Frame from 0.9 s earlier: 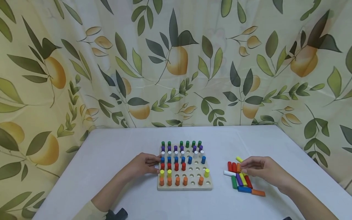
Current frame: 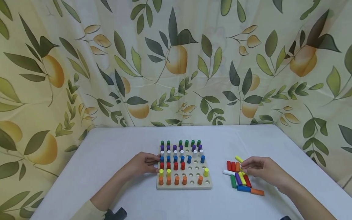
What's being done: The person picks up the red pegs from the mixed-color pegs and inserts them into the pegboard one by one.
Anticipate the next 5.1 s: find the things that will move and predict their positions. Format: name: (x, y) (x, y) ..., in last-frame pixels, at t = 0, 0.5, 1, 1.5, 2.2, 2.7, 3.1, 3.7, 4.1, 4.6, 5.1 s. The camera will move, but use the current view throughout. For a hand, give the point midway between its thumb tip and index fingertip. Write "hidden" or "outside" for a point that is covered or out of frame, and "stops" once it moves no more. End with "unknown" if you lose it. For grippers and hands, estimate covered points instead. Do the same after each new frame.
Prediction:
red peg: (247, 181) (247, 181) (248, 182) (251, 184) (246, 172) (246, 167) (246, 162) (245, 161) (243, 161) (242, 161) (239, 160)
right hand: (248, 168) (249, 170) (251, 174) (251, 177) (249, 171) (249, 166) (248, 162) (246, 161) (243, 159) (242, 159) (239, 158)

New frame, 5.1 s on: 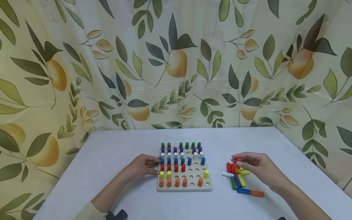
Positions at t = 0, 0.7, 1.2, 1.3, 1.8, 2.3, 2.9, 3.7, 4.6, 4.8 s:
red peg: (239, 161) (233, 160) (225, 157) (223, 157) (214, 156) (207, 155) (201, 156) (195, 156) (189, 156) (188, 156)
right hand: (239, 159) (234, 158) (226, 155) (224, 155) (216, 154) (210, 154) (204, 155) (198, 155) (192, 155) (191, 155)

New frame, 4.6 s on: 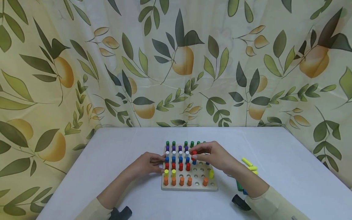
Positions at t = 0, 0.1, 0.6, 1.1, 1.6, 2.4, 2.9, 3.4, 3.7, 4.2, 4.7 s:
red peg: (194, 155) (193, 156) (194, 158) (196, 162) (196, 165) stops
right hand: (197, 154) (196, 154) (197, 158) (200, 163) (200, 165) (199, 166) (199, 166) (199, 166) (199, 166) (200, 163) (202, 158)

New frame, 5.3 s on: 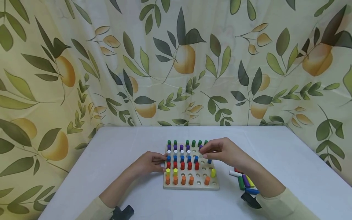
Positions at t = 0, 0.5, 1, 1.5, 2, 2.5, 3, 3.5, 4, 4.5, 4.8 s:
right hand: (207, 153) (217, 152) (222, 153) (227, 154) (236, 155) (240, 157) (241, 157) (243, 161) (243, 164) (243, 166) (242, 167)

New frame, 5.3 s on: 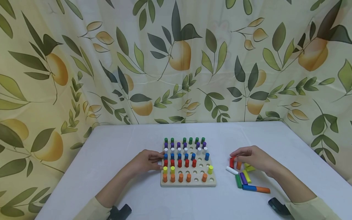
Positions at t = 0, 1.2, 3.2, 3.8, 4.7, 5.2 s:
red peg: (235, 159) (233, 153) (233, 197) stops
red peg: (232, 163) (232, 163) (234, 161) (231, 161) (232, 152) (231, 150)
right hand: (238, 158) (237, 152) (237, 161) (235, 162) (234, 153) (233, 151)

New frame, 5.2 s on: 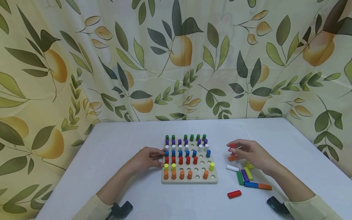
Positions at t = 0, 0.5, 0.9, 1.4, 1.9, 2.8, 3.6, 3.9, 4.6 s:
red peg: (233, 148) (232, 149) (230, 150) (230, 149) (228, 149) (216, 146) (208, 150) (205, 152) (204, 157)
right hand: (235, 149) (234, 149) (233, 148) (233, 147) (231, 147) (220, 146) (212, 150) (210, 151) (208, 155)

